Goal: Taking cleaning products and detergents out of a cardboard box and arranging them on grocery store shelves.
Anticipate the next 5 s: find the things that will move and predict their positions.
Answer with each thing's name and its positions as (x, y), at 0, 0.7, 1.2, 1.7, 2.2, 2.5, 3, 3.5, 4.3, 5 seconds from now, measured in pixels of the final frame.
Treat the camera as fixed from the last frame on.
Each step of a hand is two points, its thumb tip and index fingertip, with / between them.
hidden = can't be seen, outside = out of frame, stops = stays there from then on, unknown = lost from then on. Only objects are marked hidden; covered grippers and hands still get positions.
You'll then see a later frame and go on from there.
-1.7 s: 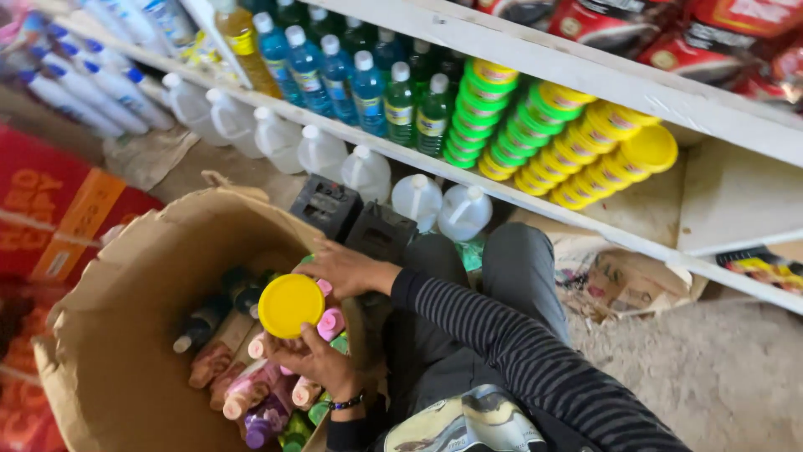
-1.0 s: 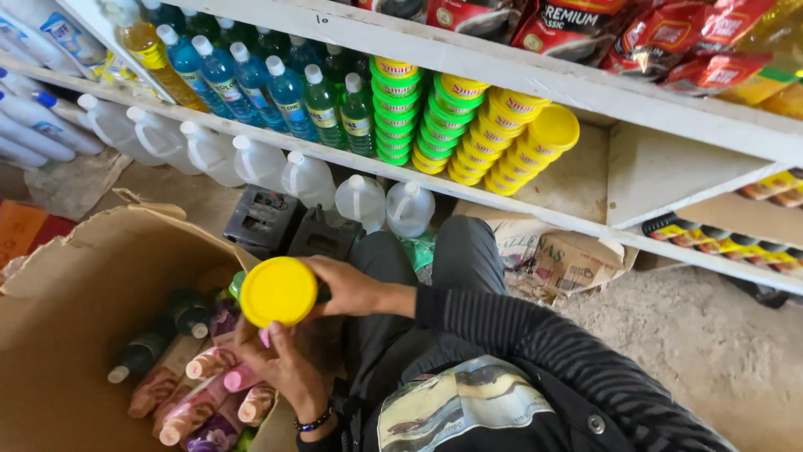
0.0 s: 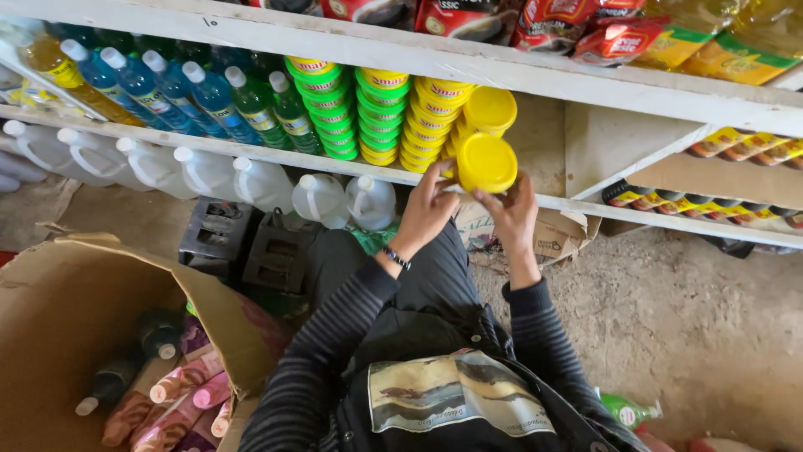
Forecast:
yellow dishwashing paste tub: (487, 164) (514, 102) (503, 97) (503, 96) (503, 97) (510, 98) (607, 113) hidden hidden hidden
large open cardboard box: (125, 352) (125, 352) (125, 352) (125, 352) (125, 352) (125, 352) (125, 352) (125, 352) (282, 364) (275, 381)
left hand: (455, 195)/(451, 162) (485, 127)/(483, 93) (480, 125)/(475, 84) (484, 126)/(473, 81) (485, 129)/(473, 87) (465, 166)/(449, 124) (376, 295)/(365, 275) (363, 368)/(346, 360) (324, 391)/(300, 394) (326, 399)/(303, 398)
right hand: (478, 193)/(500, 168) (513, 117)/(533, 86) (503, 112)/(524, 82) (501, 110)/(520, 85) (498, 111)/(524, 87) (503, 119)/(532, 93) (519, 241)/(526, 233) (413, 272)/(407, 257) (332, 380)/(306, 380) (333, 386)/(304, 385)

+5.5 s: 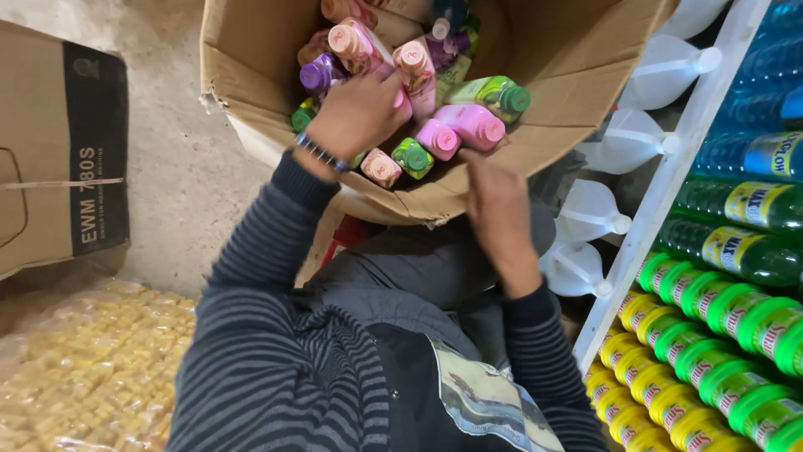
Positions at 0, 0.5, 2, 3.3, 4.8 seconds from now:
pink bottle with peach cap: (417, 75) (417, 75) (417, 75) (435, 66) (424, 67)
large open cardboard box: (420, 94) (397, 59) stops
left hand: (406, 112)/(395, 87) (406, 29)/(407, 17) (414, 120)/(417, 115) (422, 70)/(419, 42) (412, 63)/(409, 56)
right hand: (471, 176)/(465, 150) (431, 67)/(440, 43) (451, 123)/(448, 120) (426, 65)/(443, 45) (426, 67)/(429, 38)

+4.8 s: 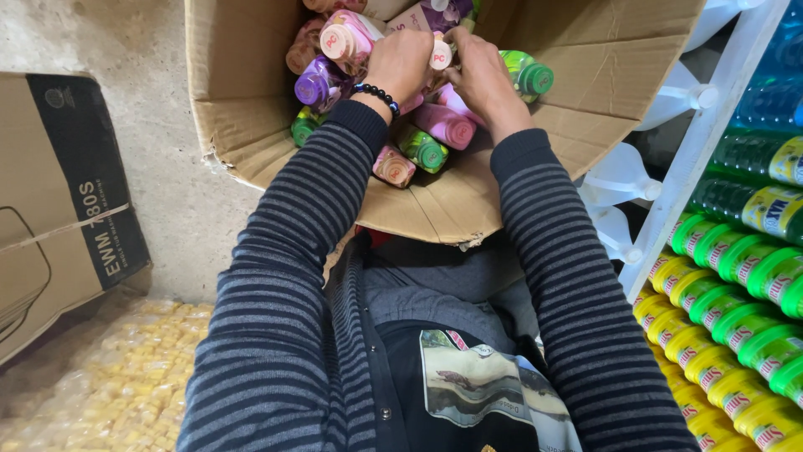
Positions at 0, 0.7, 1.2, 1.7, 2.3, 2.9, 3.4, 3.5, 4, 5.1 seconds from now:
pink bottle with peach cap: (437, 60) (434, 63) hidden hidden (416, 71) (422, 58) (426, 59) (425, 60) (430, 68) hidden
left hand: (426, 62)/(422, 53) (422, 66)/(419, 53) (432, 55)/(431, 49) (425, 47)/(427, 44) (370, 9)/(374, 3) (422, 57)/(418, 38) (427, 66)/(419, 45) (429, 65)/(418, 48) (429, 68)/(432, 56) (433, 68)/(434, 48)
right hand: (446, 70)/(448, 37) (432, 76)/(435, 44) (446, 77)/(440, 45) (459, 76)/(440, 44) (443, 60)/(437, 34) (421, 100)/(434, 48) (422, 80)/(429, 42) (423, 79)/(429, 45) (427, 70)/(444, 47) (428, 72)/(448, 48)

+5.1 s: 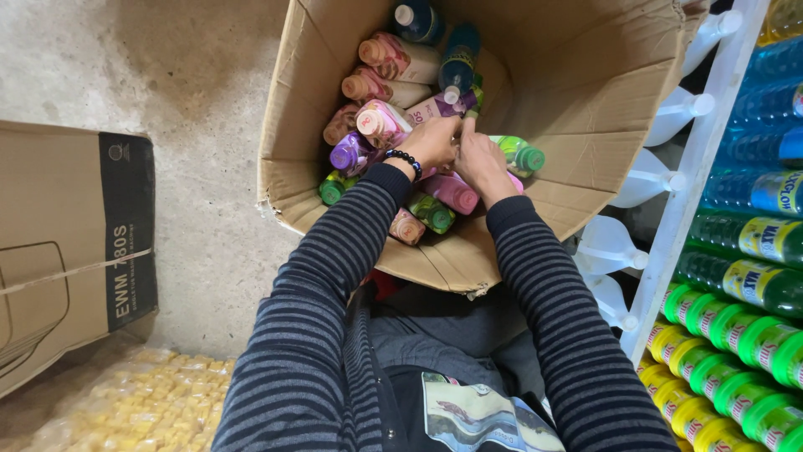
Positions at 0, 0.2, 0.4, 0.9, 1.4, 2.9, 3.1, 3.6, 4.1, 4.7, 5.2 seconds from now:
pink bottle with peach cap: hidden hidden hidden hidden hidden (481, 171) (508, 188) (683, 316) outside outside (754, 425)
left hand: (457, 146)/(457, 131) (457, 146)/(456, 131) (456, 146)/(455, 132) (456, 145)/(455, 131) (455, 146)/(455, 131) (462, 176)/(477, 146) (477, 195)/(497, 158) (591, 290)/(638, 237) outside outside (723, 415)/(770, 406)
right hand: (451, 149)/(468, 131) (451, 151)/(468, 132) (453, 149)/(468, 132) (451, 150)/(468, 131) (449, 152)/(467, 130) (481, 175)/(494, 161) (501, 190)/(517, 174) (651, 325)/(723, 292) outside outside (707, 407)/(755, 423)

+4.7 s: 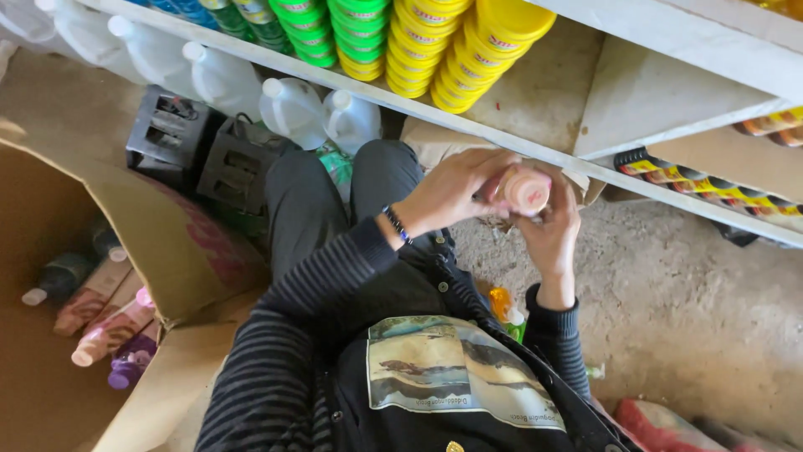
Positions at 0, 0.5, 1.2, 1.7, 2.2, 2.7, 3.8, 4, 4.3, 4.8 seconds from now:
pink bottle with peach cap: (518, 191) (522, 87) (516, 63) (516, 62) (514, 61) (507, 72) (505, 95) (501, 97) (510, 105) (527, 106)
left hand: (507, 219)/(514, 156) (513, 111)/(515, 57) (495, 119)/(493, 54) (496, 123)/(492, 57) (500, 127)/(487, 56) (495, 128)/(479, 83) (481, 149)/(477, 112) (483, 150)/(477, 115) (494, 159)/(486, 122) (441, 123)/(446, 109)
right hand: (511, 213)/(540, 168) (512, 115)/(540, 72) (508, 93)/(546, 61) (497, 91)/(549, 61) (496, 92)/(539, 56) (496, 98)/(541, 61) (504, 88)/(529, 72) (508, 80)/(526, 79) (521, 85)/(535, 76) (505, 73)/(524, 67)

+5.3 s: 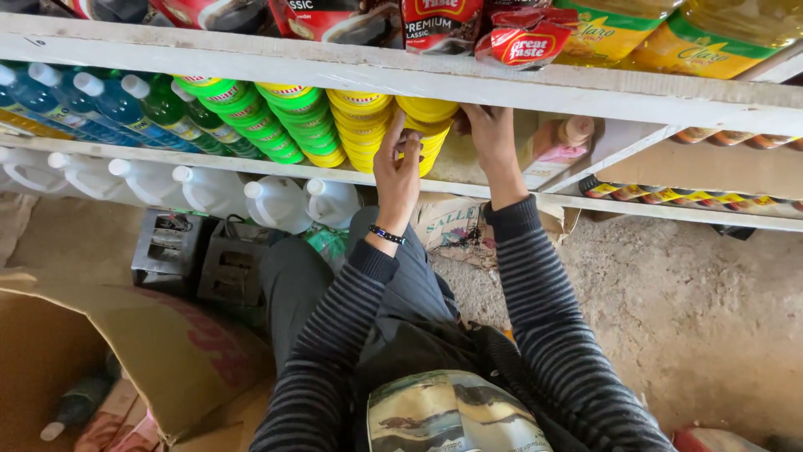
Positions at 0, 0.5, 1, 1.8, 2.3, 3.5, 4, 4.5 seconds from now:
yellow dishwashing paste tub: hidden hidden hidden hidden hidden hidden (430, 134) (431, 95)
left hand: (416, 138)/(401, 109) (433, 104)/(428, 90) (423, 113)/(421, 111) (423, 119)/(419, 101) (420, 141)/(408, 113) (441, 92)/(443, 91) (433, 170)/(438, 160) (416, 141)/(402, 124)
right hand: (464, 94)/(463, 94) (491, 76)/(493, 65) (490, 77)/(487, 68) (498, 86)/(495, 80) (463, 91)/(459, 87) (493, 60)/(497, 42) (486, 67)/(490, 53) (471, 94)/(467, 84)

